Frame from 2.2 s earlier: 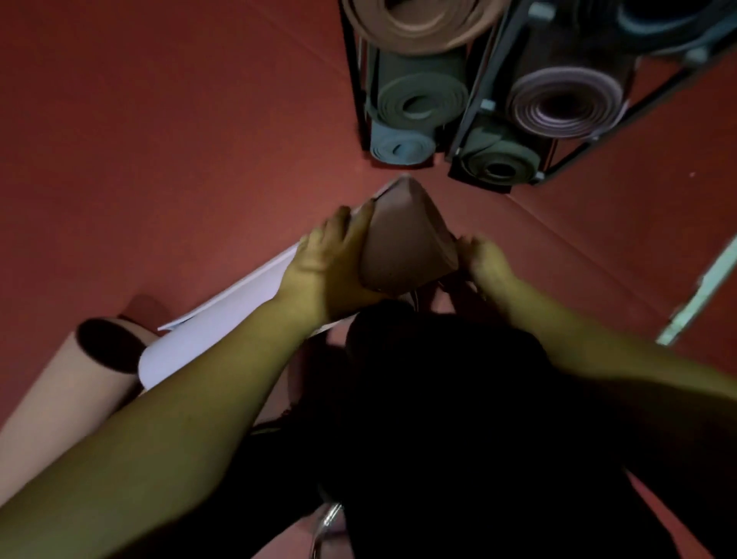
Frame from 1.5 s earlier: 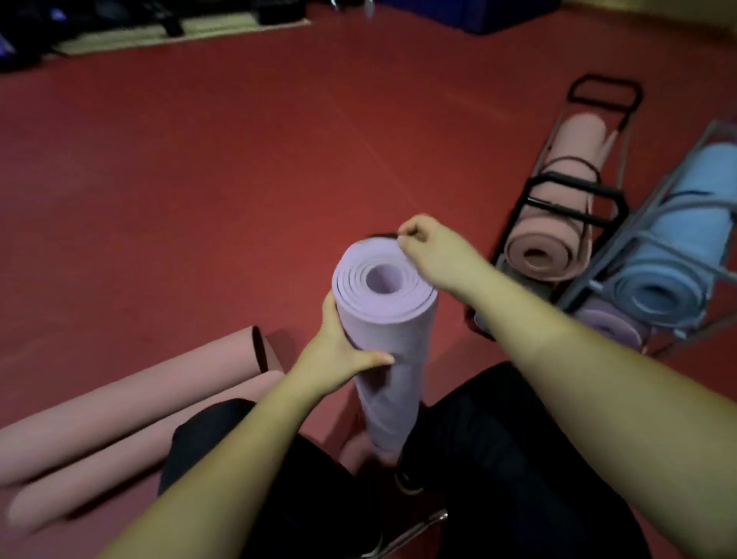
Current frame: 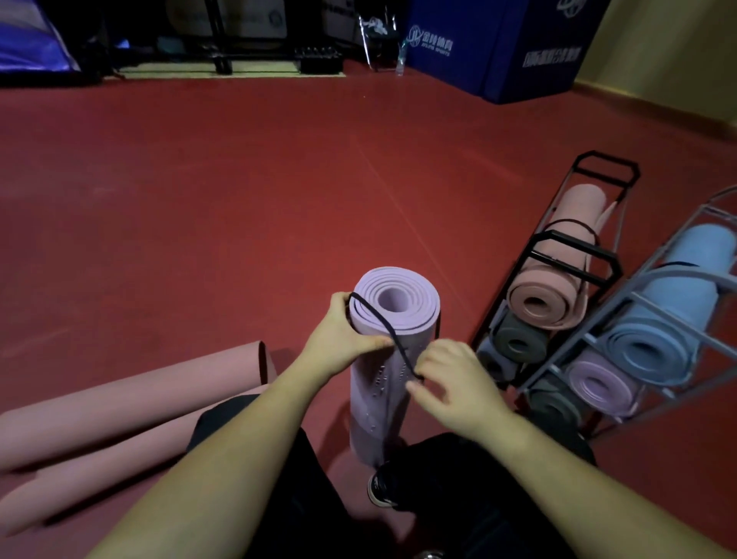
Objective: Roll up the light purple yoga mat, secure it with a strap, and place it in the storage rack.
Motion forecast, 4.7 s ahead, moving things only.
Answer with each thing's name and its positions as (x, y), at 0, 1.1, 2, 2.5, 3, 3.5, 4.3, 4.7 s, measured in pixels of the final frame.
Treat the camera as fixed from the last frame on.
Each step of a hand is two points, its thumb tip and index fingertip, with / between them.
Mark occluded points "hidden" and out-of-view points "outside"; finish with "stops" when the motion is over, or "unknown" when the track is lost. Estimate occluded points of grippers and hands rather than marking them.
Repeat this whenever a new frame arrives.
light purple yoga mat: (386, 369) (375, 369) (373, 369) (384, 365) (397, 361) (393, 339) (385, 315) (389, 313)
black elastic strap: (389, 330) (364, 334) (363, 348) (385, 351) (398, 358) (392, 343) (384, 327) (386, 344)
left hand: (394, 343)/(361, 301) (356, 326)/(346, 299) (323, 298)/(334, 301) (358, 294)/(365, 287) (359, 280)/(383, 289) (353, 262)/(372, 272) (355, 261)/(365, 267) (362, 304)/(371, 313)
right hand: (406, 380)/(421, 383) (387, 388)/(379, 361) (388, 383)/(380, 359) (403, 380)/(401, 348) (449, 295)/(423, 305) (443, 274)/(419, 282) (431, 277)/(410, 277) (413, 313)/(404, 325)

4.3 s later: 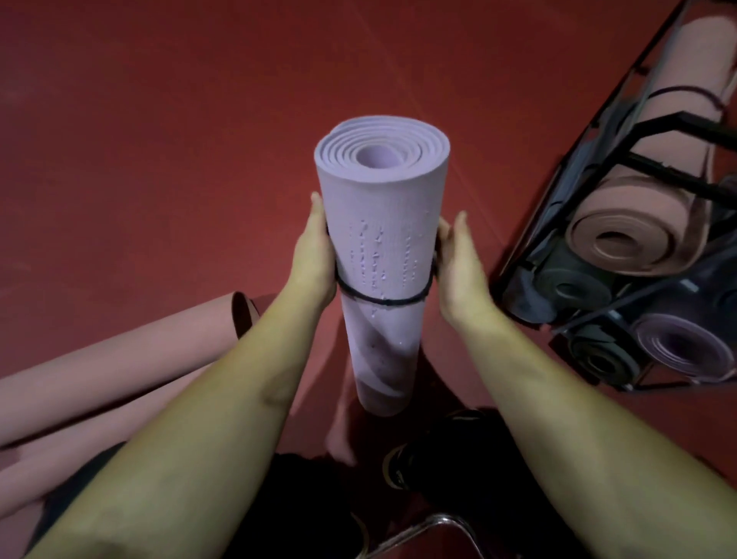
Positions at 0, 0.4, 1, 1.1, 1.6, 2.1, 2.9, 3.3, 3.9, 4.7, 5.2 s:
light purple yoga mat: (383, 282) (391, 266) (396, 256) (396, 255) (413, 237) (455, 227) hidden hidden outside outside hidden
black elastic strap: (383, 301) (387, 310) (393, 320) (392, 325) (402, 295) (498, 24) hidden hidden outside outside hidden
left hand: (329, 198)/(349, 205) (351, 258)/(366, 269) (353, 265)/(361, 282) (358, 274)/(369, 287) (348, 253)/(384, 269) (451, 197)/(392, 170) unknown
right hand: (458, 218)/(422, 215) (427, 266)/(414, 280) (435, 258)/(420, 275) (425, 275)/(411, 291) (462, 273)/(416, 276) (486, 179)/(492, 174) unknown

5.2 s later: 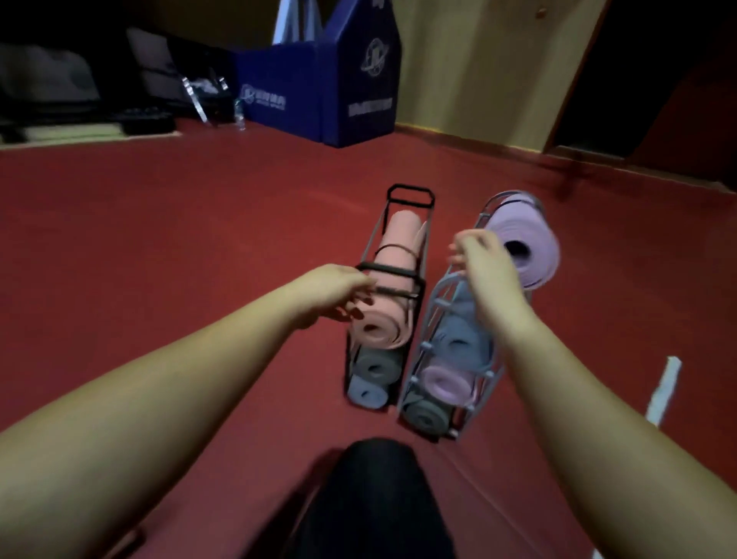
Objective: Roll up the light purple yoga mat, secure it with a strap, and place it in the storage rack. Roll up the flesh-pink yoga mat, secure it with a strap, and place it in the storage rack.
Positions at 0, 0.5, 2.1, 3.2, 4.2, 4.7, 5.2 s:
left hand: (377, 279)/(379, 291) outside outside outside outside outside outside
right hand: (465, 241)/(456, 241) (12, 506)/(36, 510) outside (93, 407)/(78, 398) outside/(112, 546) outside/(135, 550) (87, 537)/(119, 533)

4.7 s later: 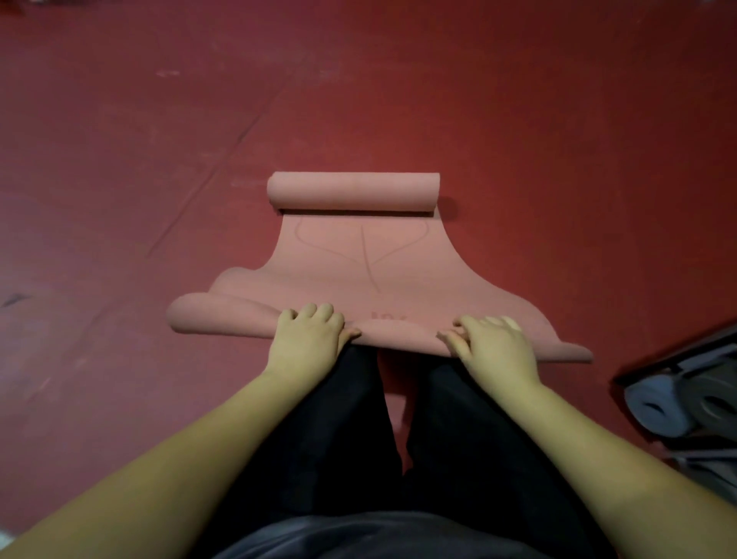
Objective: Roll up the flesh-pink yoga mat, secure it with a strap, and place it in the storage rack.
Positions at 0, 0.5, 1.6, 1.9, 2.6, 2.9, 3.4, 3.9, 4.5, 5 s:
left hand: (350, 327)/(325, 335) (338, 308)/(319, 328) (351, 308)/(326, 327) (348, 319)/(322, 327) (324, 277)/(333, 254) (343, 298)/(330, 297) (357, 318)/(329, 327) (359, 293)/(335, 301) (346, 286)/(329, 298) (346, 292)/(335, 304)
right hand: (445, 337)/(465, 347) (450, 311)/(456, 325) (431, 310)/(451, 321) (435, 293)/(459, 315) (448, 277)/(465, 298) (440, 309)/(448, 320) (436, 306)/(461, 315) (446, 302)/(465, 319) (447, 300)/(469, 311) (447, 295)/(464, 310)

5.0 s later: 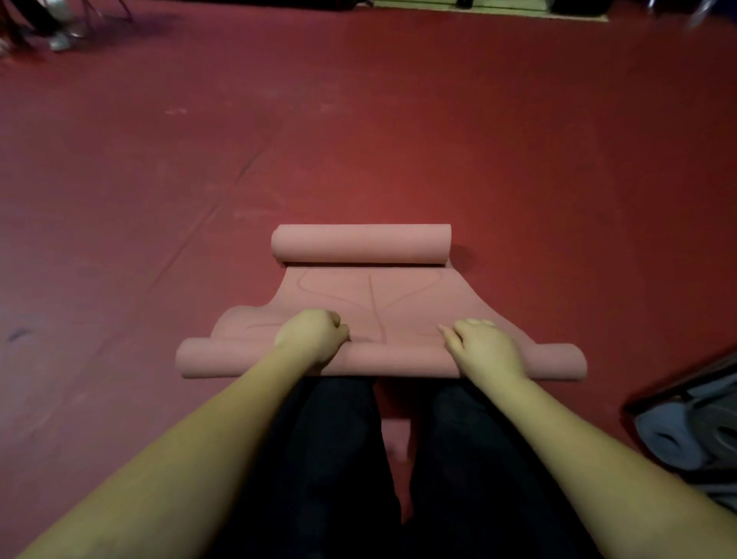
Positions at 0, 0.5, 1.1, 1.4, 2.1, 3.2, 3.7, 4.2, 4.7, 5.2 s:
left hand: (341, 327)/(330, 339) (347, 319)/(326, 342) (344, 323)/(334, 332) (340, 316)/(333, 321) (360, 321)/(332, 338) (358, 318)/(345, 323) (362, 328)/(331, 324) (356, 316)/(345, 328) (350, 312)/(338, 319) (363, 322)/(335, 337)
right hand: (442, 329)/(460, 344) (437, 321)/(446, 338) (436, 334)/(449, 339) (436, 331)/(456, 351) (430, 308)/(438, 324) (431, 338)/(450, 348) (429, 298)/(439, 316) (434, 323)/(445, 323) (428, 339)/(448, 339) (427, 311)/(446, 329)

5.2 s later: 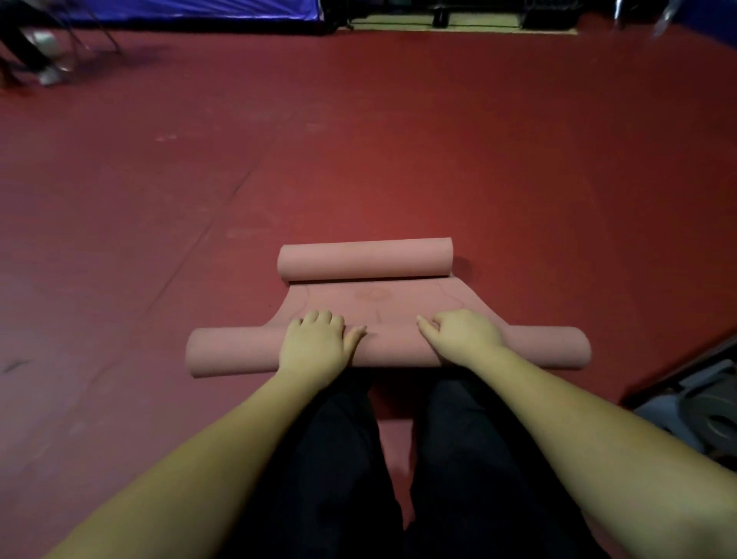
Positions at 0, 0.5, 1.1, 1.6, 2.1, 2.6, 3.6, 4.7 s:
flesh-pink yoga mat: (380, 319) (388, 338) (386, 332) (387, 326) (392, 340) (393, 342) (390, 341) (392, 328)
left hand: (357, 332)/(331, 348) (351, 333)/(337, 346) (357, 322)/(345, 331) (370, 340)/(339, 358) (358, 326)/(339, 340) (359, 335)/(343, 340) (375, 325)/(352, 345) (357, 297)/(347, 313)
right hand: (419, 318)/(439, 334) (427, 343)/(435, 350) (420, 353)/(445, 365) (419, 325)/(439, 341) (419, 335)/(433, 336) (418, 352)/(442, 365) (410, 333)/(424, 338) (411, 336)/(431, 350)

